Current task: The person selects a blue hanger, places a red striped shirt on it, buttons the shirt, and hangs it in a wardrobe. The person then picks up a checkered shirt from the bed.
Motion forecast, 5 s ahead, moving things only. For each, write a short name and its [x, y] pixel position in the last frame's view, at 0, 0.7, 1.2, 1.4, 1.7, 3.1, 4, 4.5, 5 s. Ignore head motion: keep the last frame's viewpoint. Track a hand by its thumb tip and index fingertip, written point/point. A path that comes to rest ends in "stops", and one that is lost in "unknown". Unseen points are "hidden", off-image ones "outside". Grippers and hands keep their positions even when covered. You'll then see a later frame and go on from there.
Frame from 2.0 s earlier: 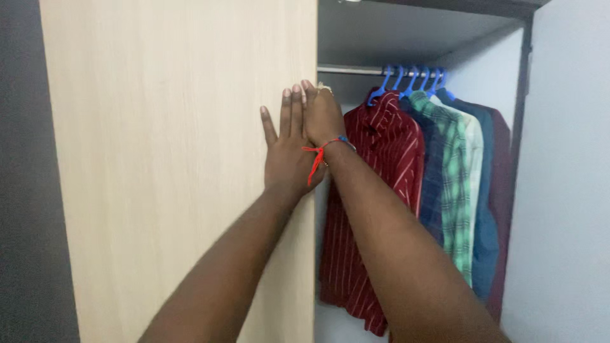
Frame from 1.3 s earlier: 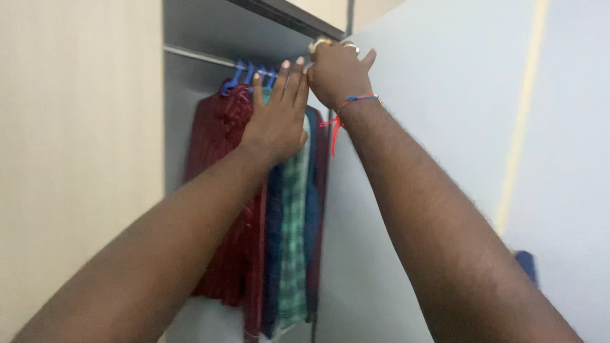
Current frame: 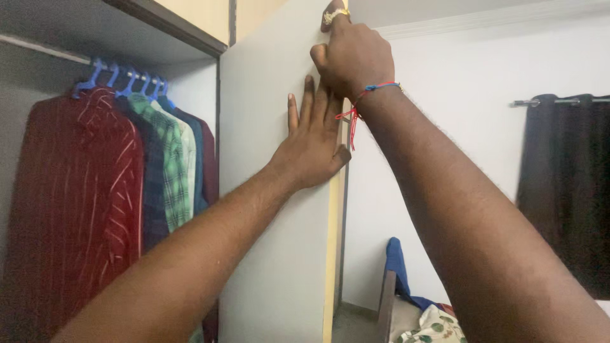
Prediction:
light wood wardrobe door with black squares: [281, 219] [287, 216] [280, 228] [269, 227] [251, 221] [213, 224] [171, 298] [171, 298] hidden
left hand: [343, 149]/[337, 84] [306, 148]/[302, 80] [255, 152]/[258, 92] [231, 161]/[226, 105] [201, 174]/[194, 117] [111, 186]/[78, 112] [226, 243]/[227, 184] [391, 228]/[399, 176] outside
right hand: [325, 47]/[334, 29] [288, 44]/[296, 32] [243, 61]/[264, 57] [221, 75]/[239, 42] [194, 83]/[200, 55] [85, 145]/[102, 94] [240, 221]/[238, 175] [468, 220]/[462, 172] outside

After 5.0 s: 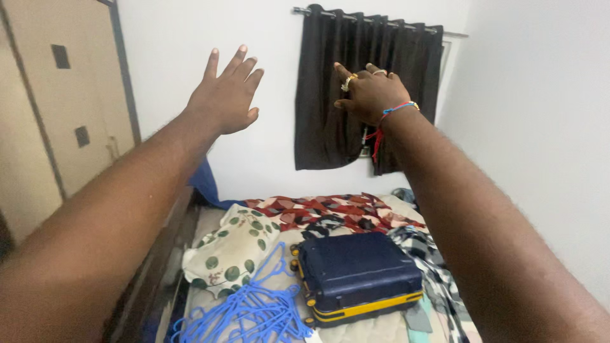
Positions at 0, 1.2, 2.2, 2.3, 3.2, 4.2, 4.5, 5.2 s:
left hand: [254, 111]/[257, 69] [405, 129]/[417, 103] [492, 138]/[503, 117] [495, 137]/[506, 117] [479, 147]/[484, 131] [473, 177]/[470, 163] [465, 178]/[462, 166] [445, 190]/[439, 178]
right hand: [337, 106]/[338, 63] [478, 134]/[477, 100] [579, 139]/[573, 111] [578, 140]/[572, 114] [555, 139]/[547, 120] [534, 165]/[525, 148] [521, 170]/[511, 155] [483, 183]/[473, 171]

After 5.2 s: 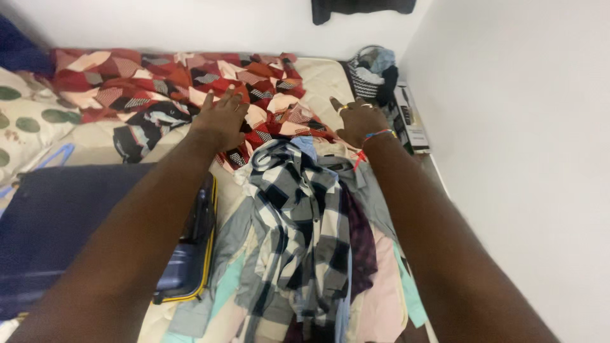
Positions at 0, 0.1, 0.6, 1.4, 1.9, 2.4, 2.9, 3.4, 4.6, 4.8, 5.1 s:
black, grey and white checkered shirt: [297, 229] [297, 229] [297, 229] [294, 216] [296, 218] [294, 208] [280, 206] [223, 206] outside outside outside
left hand: [243, 140]/[245, 105] [245, 143]/[246, 111] [259, 160]/[263, 135] [277, 167]/[271, 150] [285, 161]/[285, 163] [263, 152]/[262, 142] [242, 171]/[243, 173] [101, 137]/[114, 142] outside outside outside
right hand: [337, 137]/[333, 100] [326, 135]/[322, 102] [314, 152]/[311, 127] [301, 162]/[300, 155] [297, 163]/[302, 160] [293, 145]/[280, 141] [260, 127]/[256, 107] [219, 122]/[216, 102] outside outside outside

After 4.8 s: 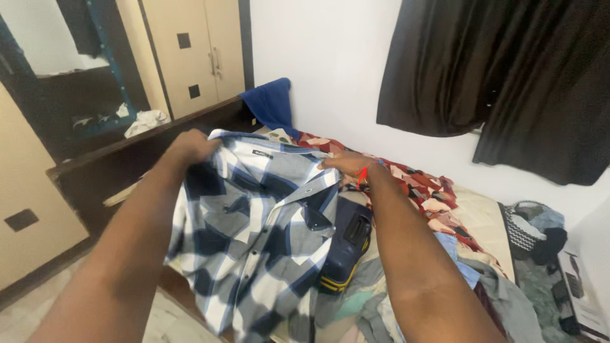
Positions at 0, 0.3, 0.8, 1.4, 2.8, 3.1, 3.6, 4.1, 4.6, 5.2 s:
black, grey and white checkered shirt: [257, 233] [256, 218] [252, 208] [238, 226] [295, 234] [298, 231] [298, 225] [299, 229] [301, 230] [303, 231]
left hand: [218, 141]/[202, 143] [213, 140]/[194, 128] [213, 142]/[201, 142] [218, 162]/[214, 160] [291, 204]/[288, 200] [293, 212]/[289, 203] [285, 206]/[284, 193] [315, 207]/[322, 195] [315, 238]/[336, 214] [309, 234]/[335, 214]
right hand: [319, 163]/[320, 167] [308, 159]/[314, 154] [310, 150]/[314, 149] [307, 189]/[327, 195] [332, 217]/[340, 215] [321, 215]/[335, 211] [322, 215]/[336, 209] [351, 225]/[356, 224] [357, 229]/[364, 239] [369, 249]/[373, 256]

